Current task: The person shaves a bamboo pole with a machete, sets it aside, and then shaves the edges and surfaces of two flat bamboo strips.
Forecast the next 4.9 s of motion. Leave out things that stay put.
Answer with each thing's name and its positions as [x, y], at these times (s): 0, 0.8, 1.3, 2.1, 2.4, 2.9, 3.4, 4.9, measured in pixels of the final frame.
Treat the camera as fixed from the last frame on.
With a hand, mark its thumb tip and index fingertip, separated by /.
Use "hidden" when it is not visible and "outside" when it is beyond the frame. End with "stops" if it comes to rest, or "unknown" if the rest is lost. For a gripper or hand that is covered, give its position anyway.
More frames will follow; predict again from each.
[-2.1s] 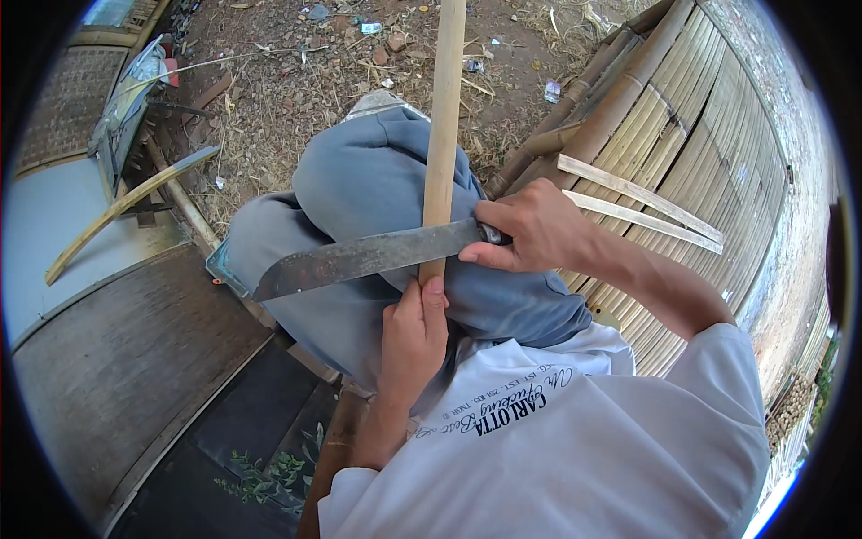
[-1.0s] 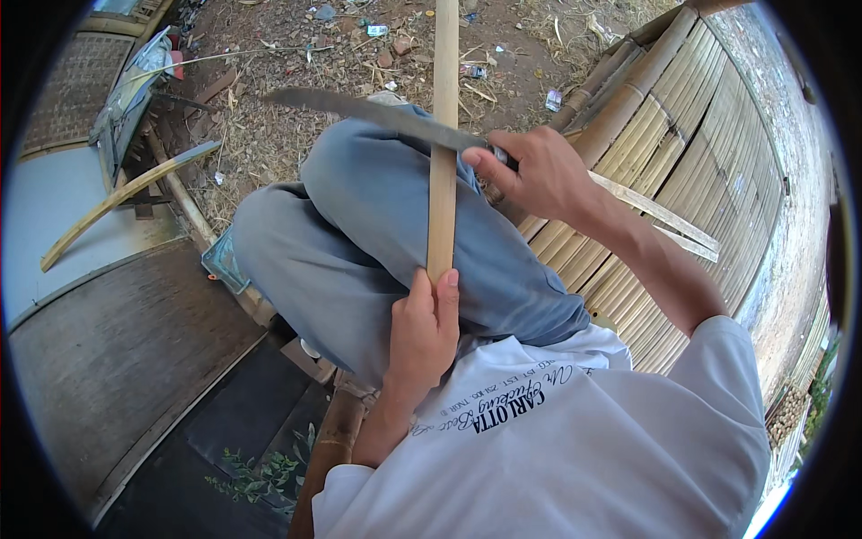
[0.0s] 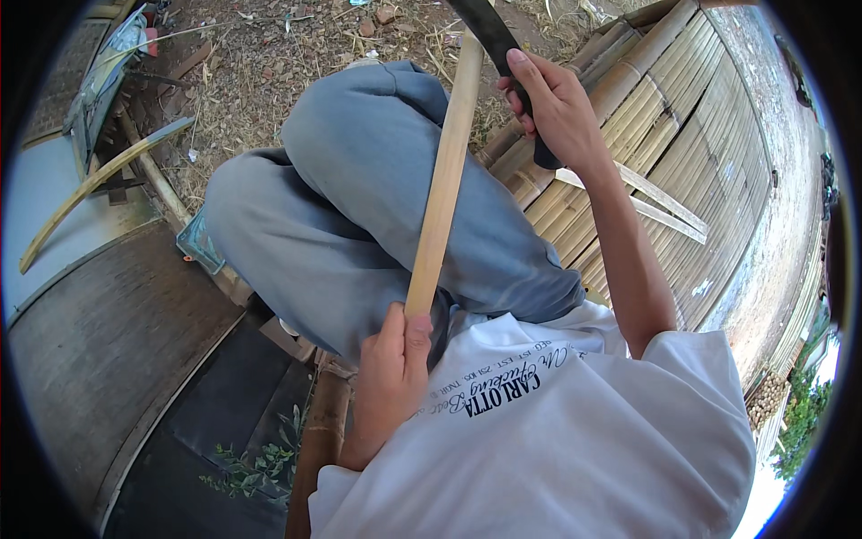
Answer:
machete: [501, 47] [521, 17] outside hidden outside outside [684, 61] [698, 230]
wide bamboo strip: [446, 182] [430, 188] [446, 11] hidden hidden outside [548, 64] [615, 174]
left hand: [424, 311]/[415, 329] [393, 329]/[393, 336] [397, 124]/[407, 157] [299, 116]/[346, 120] [284, 123]/[318, 94] [313, 134]/[328, 118] [354, 178]/[363, 162] [241, 224]/[256, 199]
right hand: [511, 49]/[503, 84] [501, 26]/[486, 35] outside unknown

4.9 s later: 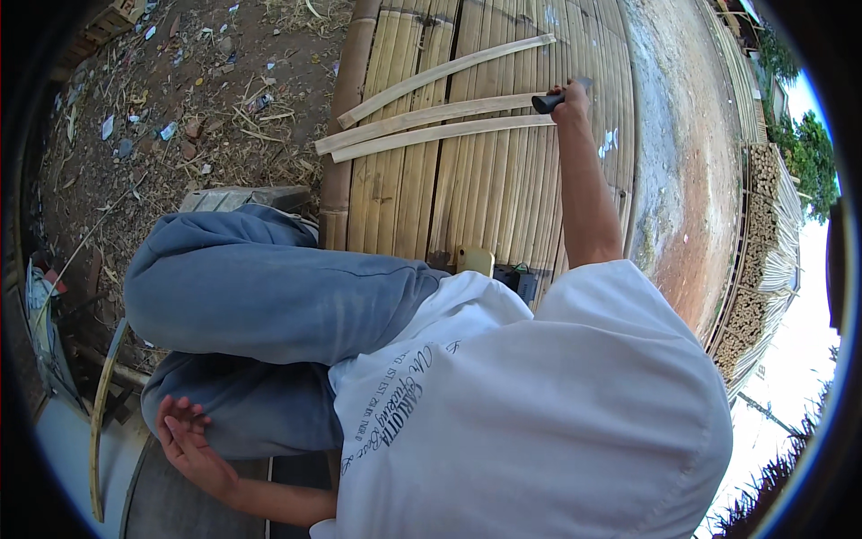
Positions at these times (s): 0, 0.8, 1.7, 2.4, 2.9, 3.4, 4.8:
machete: [566, 94] [418, 100] [406, 110] [37, 260] [56, 266] [62, 289] [131, 369]
wide bamboo strip: [444, 112] [254, 317] stops
flat pale bamboo strip: [458, 129] [458, 129] [445, 150] [79, 423] [133, 519] [100, 400] [77, 386]
left hand: [166, 414]/[165, 390] [159, 416]/[161, 393] [176, 409]/[177, 388] [99, 371]/[87, 330] [163, 473]/[151, 479] [152, 435]/[123, 433] [132, 382]/[150, 359]
right hand: [568, 73]/[564, 78] [436, 141]/[447, 131] [437, 147]/[445, 141] [110, 311]/[104, 281] [76, 316]/[95, 291] [89, 343]/[86, 307] [157, 335]/[150, 320]

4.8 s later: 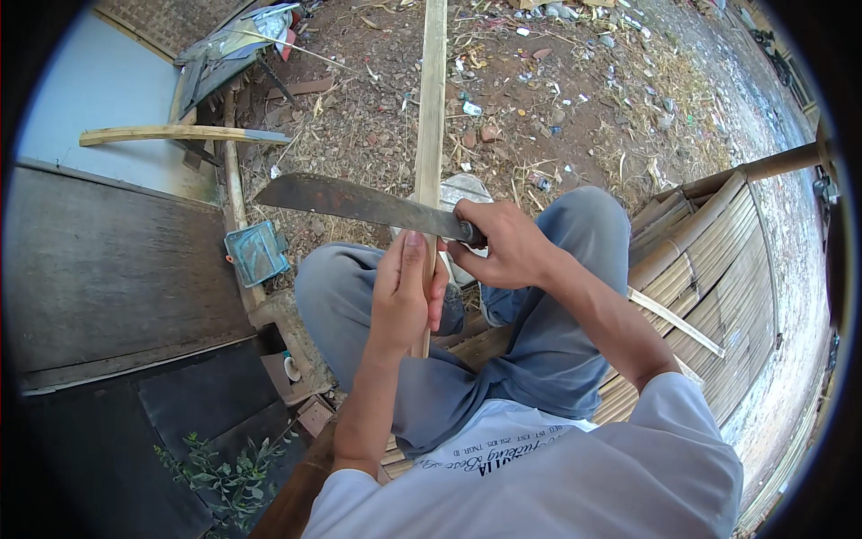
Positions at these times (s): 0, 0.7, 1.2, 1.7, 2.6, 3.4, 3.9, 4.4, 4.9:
machete: [384, 209] [448, 109] [380, 220] [369, 237] [369, 205] [355, 232] [378, 156] [361, 272] [348, 282]
flat pale bamboo strip: [430, 155] [424, 161] [427, 172] [416, 179] [412, 183] [387, 223] [404, 252] [387, 245] [394, 214]
left hand: [410, 228]/[442, 245] [409, 224]/[440, 240] [413, 230]/[443, 250] [407, 240]/[429, 260] [396, 236]/[424, 258] [384, 320]/[415, 337] [394, 367]/[421, 384] [379, 374]/[407, 388] [389, 298]/[416, 316]
right hand: [456, 241]/[467, 229] [471, 197]/[485, 201] [458, 248]/[466, 234] [451, 241]/[460, 231] [443, 231]/[453, 228] [434, 250]/[442, 238] [446, 194]/[459, 191] [438, 264]/[448, 250] [431, 280]/[441, 263]

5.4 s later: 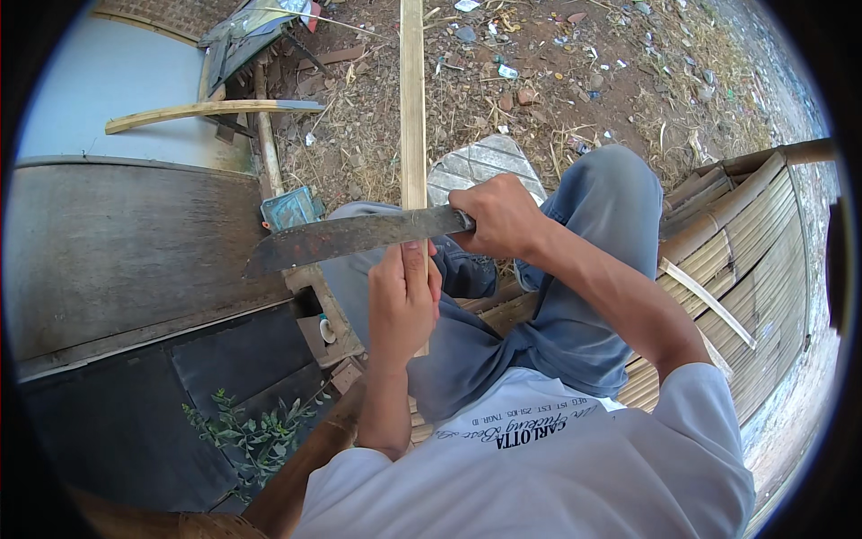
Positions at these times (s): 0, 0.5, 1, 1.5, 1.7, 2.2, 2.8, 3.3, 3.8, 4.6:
machete: [370, 232] [369, 230] [376, 174] [381, 161] [395, 89] [569, 9] outside [360, 133] [351, 253] [445, 2]
flat pale bamboo strip: [414, 155] [415, 174] [417, 193] [403, 226] [410, 230] [432, 223] [382, 132] [386, 152] [399, 148] [462, 203]
right hand: [455, 228]/[467, 213] [450, 227]/[463, 212] [456, 194]/[467, 182] [463, 168]/[473, 160] [474, 131]/[484, 128] [562, 11]/[571, 24] outside/[511, 10] [438, 166]/[459, 164] [459, 239]/[463, 217] [524, 40]/[529, 41]

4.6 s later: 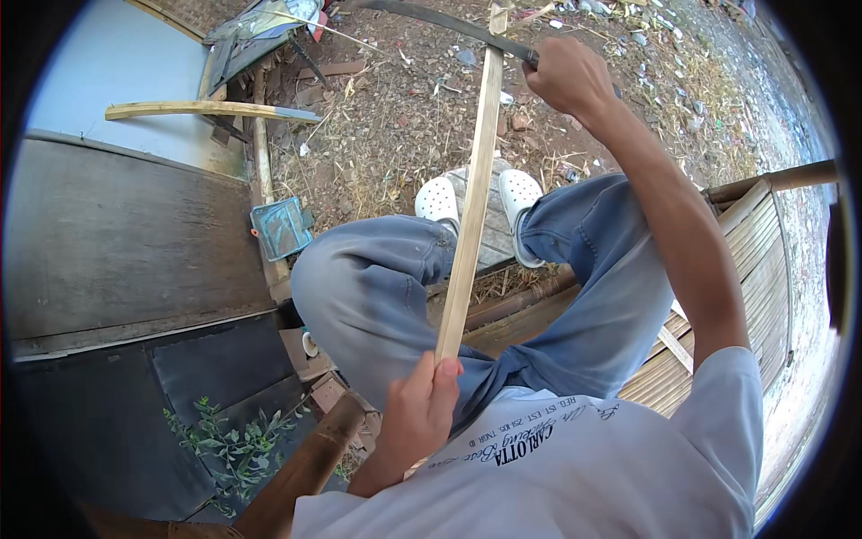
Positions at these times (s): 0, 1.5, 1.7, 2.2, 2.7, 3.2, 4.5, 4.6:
machete: [465, 28] [347, 223] [351, 236] [341, 226] [462, 21] [404, 75] [339, 231] [345, 182]
flat pale bamboo strip: [471, 222] [401, 149] [402, 149] [383, 159] [461, 198] [391, 182] [393, 157] [396, 162]
left hand: [449, 354]/[457, 370] [395, 217]/[430, 234] [402, 228]/[425, 244] [387, 219]/[409, 238] [433, 338]/[451, 358] [380, 273]/[415, 295] [410, 233]/[430, 258] [421, 242]/[441, 268]
right hand: [534, 72]/[538, 72] [454, 223]/[461, 210] [456, 228]/[465, 210] [445, 204]/[449, 192] [524, 55]/[535, 58] [474, 128]/[495, 133] [455, 194]/[460, 185] [459, 167]/[467, 163]

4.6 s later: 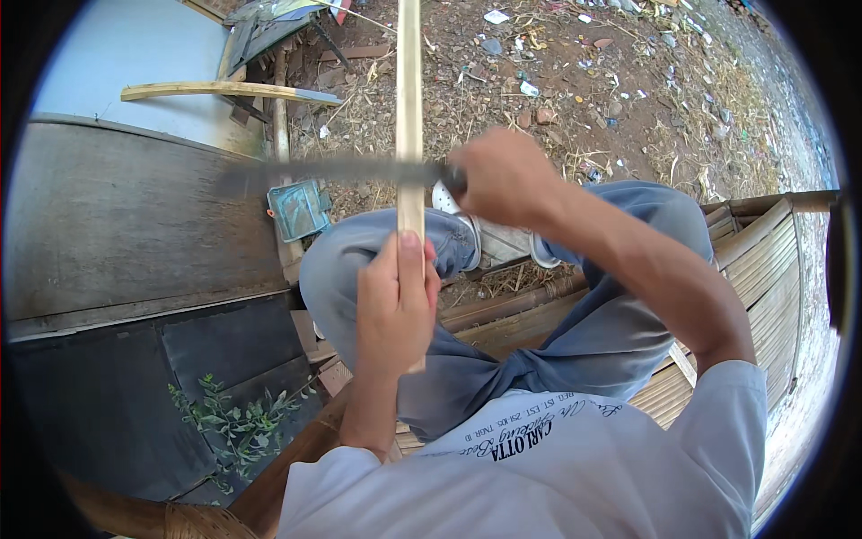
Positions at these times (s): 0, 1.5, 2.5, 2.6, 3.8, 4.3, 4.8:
machete: [357, 171] [363, 258] [571, 9] [562, 8] [404, 61] [376, 127] [379, 119]
flat pale bamboo strip: [409, 155] [435, 167] [406, 181] [382, 152] [381, 109] [400, 172] [415, 158]
left hand: [432, 242]/[451, 269] [428, 280]/[443, 299] [395, 378]/[413, 393] [389, 321]/[418, 335] [367, 172]/[337, 128] [424, 176]/[396, 163] [404, 186]/[405, 201]
right hand: [478, 162]/[487, 157] [481, 242]/[485, 226] [564, 35]/[579, 54] [544, 35]/[562, 61] [470, 120]/[473, 114] [477, 130]/[480, 118] [470, 170]/[483, 172]

